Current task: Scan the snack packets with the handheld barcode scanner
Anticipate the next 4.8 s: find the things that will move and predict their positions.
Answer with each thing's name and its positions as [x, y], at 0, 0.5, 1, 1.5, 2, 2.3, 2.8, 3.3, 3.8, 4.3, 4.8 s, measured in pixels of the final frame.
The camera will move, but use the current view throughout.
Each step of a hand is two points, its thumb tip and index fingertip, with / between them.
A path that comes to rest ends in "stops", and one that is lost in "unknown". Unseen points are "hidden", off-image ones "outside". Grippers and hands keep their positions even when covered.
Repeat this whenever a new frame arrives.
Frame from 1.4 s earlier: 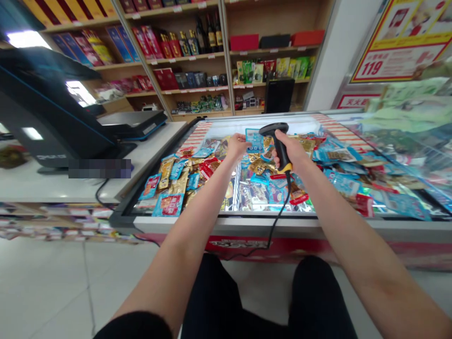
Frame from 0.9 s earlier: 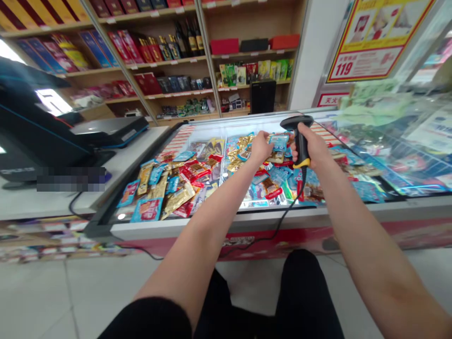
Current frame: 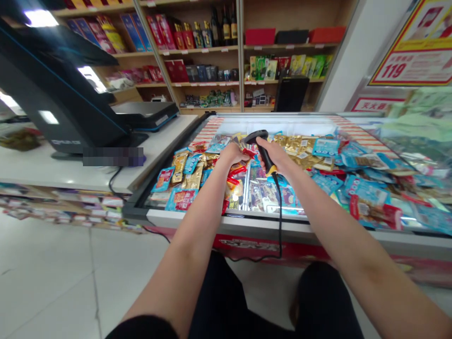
black handheld barcode scanner: [263, 149] [262, 150] [261, 151] [261, 151] [264, 151] [285, 150] [355, 141] [345, 147] [344, 146] [300, 146] [269, 151]
red snack packet: [244, 154] [238, 140] [233, 138] [232, 137] [237, 138] [254, 141] [324, 149] [326, 148] [328, 148] [325, 149] [322, 150]
left hand: [248, 161]/[240, 156] [233, 139]/[233, 141] [228, 136]/[227, 137] [227, 137]/[227, 137] [231, 138]/[230, 138] [246, 139]/[246, 140] [304, 140]/[301, 136] unknown
right hand: [255, 138]/[259, 150] [254, 140]/[258, 153] [254, 140]/[256, 154] [254, 141]/[256, 154] [257, 141]/[260, 155] [278, 139]/[278, 152] [355, 121]/[344, 139] [343, 130]/[337, 146] [345, 130]/[335, 143] [295, 129]/[294, 145] [260, 140]/[263, 150]

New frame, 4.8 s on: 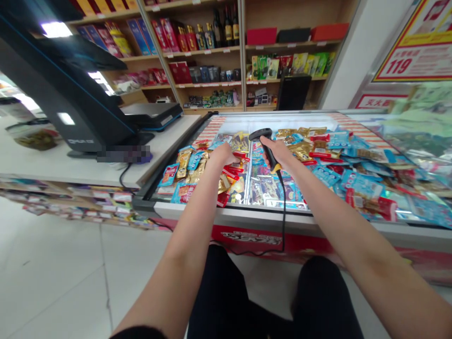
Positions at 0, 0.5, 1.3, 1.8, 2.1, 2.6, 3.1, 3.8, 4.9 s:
black handheld barcode scanner: [268, 147] [270, 144] [267, 147] [268, 147] [268, 147] [268, 147] [269, 148] [338, 136] [264, 146]
red and gold snack packet: [237, 156] [242, 148] [240, 132] [240, 132] [240, 131] [240, 132] [267, 135] [306, 139] [319, 145]
left hand: [239, 163]/[230, 152] [246, 156]/[240, 154] [239, 135]/[238, 134] stops
right hand: [259, 136]/[262, 147] [262, 133]/[266, 144] [260, 139]/[264, 150] [261, 138]/[264, 150] [261, 138]/[265, 150] [261, 139]/[265, 151] [262, 139]/[265, 150] [333, 122]/[330, 137] [256, 137]/[261, 147]

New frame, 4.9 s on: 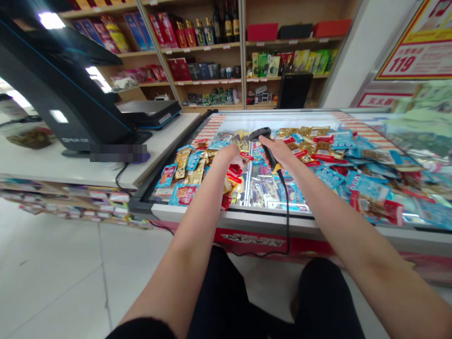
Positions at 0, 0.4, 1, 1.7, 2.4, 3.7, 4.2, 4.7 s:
black handheld barcode scanner: [266, 146] [273, 143] [276, 138] [274, 139] [281, 140] [314, 140] [256, 145] [261, 147]
red and gold snack packet: [241, 156] [246, 142] [245, 132] [245, 132] [250, 133] [292, 146] hidden hidden
left hand: [240, 170]/[239, 161] [248, 152]/[244, 148] [243, 139]/[241, 135] [243, 138]/[241, 136] [247, 139]/[245, 135] [272, 142]/[268, 138] [219, 146]/[214, 145] [226, 143]/[225, 141]
right hand: [258, 136]/[262, 147] [267, 131]/[268, 144] [272, 128]/[269, 139] [270, 129]/[269, 141] [277, 127]/[274, 142] [311, 124]/[307, 138] [254, 136]/[251, 144] [259, 139]/[256, 148]

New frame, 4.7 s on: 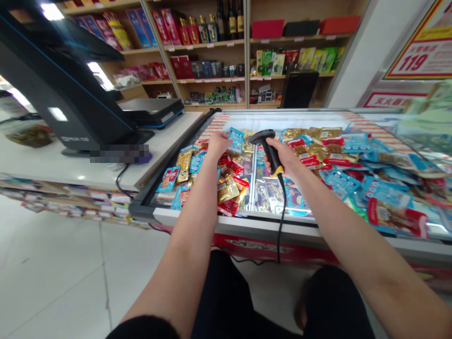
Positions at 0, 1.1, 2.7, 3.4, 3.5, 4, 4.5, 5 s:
black handheld barcode scanner: [270, 149] [271, 148] [344, 138] [271, 147] [266, 147] stops
blue snack packet: [236, 140] [240, 136] hidden [311, 148] stops
gold snack packet: hidden hidden [222, 152] [222, 152] [221, 152] [234, 142] [236, 142] [240, 142]
right hand: [267, 140]/[265, 149] [264, 139]/[266, 151] [343, 118]/[329, 133] [265, 138]/[267, 148] [261, 140]/[262, 149] [260, 142]/[260, 150] [258, 144]/[261, 154] [259, 145]/[260, 154]

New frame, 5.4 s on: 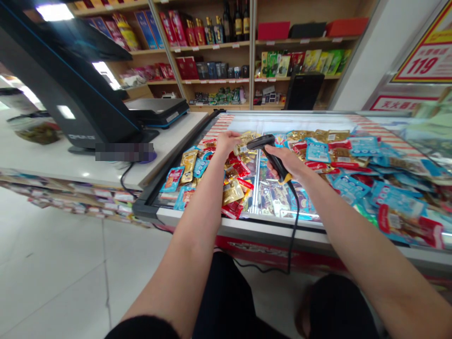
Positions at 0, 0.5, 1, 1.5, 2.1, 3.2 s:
black handheld barcode scanner: [270, 153] [270, 153] [270, 153] [271, 152] [271, 152] [348, 137]
gold snack packet: [246, 142] [246, 143] [245, 143] [246, 142] [245, 141] [324, 138]
left hand: [243, 141]/[241, 138] [245, 141]/[242, 138] [242, 142]/[242, 137] [242, 142]/[242, 138] [241, 140]/[240, 136] [318, 141]/[320, 130]
right hand: [264, 147]/[265, 157] [264, 147]/[266, 158] [263, 148]/[266, 158] [265, 146]/[267, 157] [266, 147]/[267, 157] [345, 122]/[337, 136]

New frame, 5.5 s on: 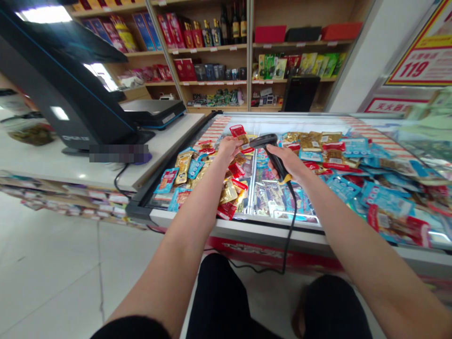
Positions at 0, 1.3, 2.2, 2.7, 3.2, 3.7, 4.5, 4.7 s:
black handheld barcode scanner: [272, 152] [271, 152] [274, 152] [273, 153] [301, 149] [375, 143] [265, 152] [265, 152]
red snack packet: hidden hidden [238, 138] [239, 138] [265, 138] [330, 147] hidden hidden
right hand: [265, 146]/[269, 156] [266, 145]/[268, 156] [268, 144]/[270, 157] [266, 144]/[267, 157] [294, 141]/[296, 150] [367, 133]/[367, 141] [258, 149]/[261, 154] [258, 150]/[262, 155]

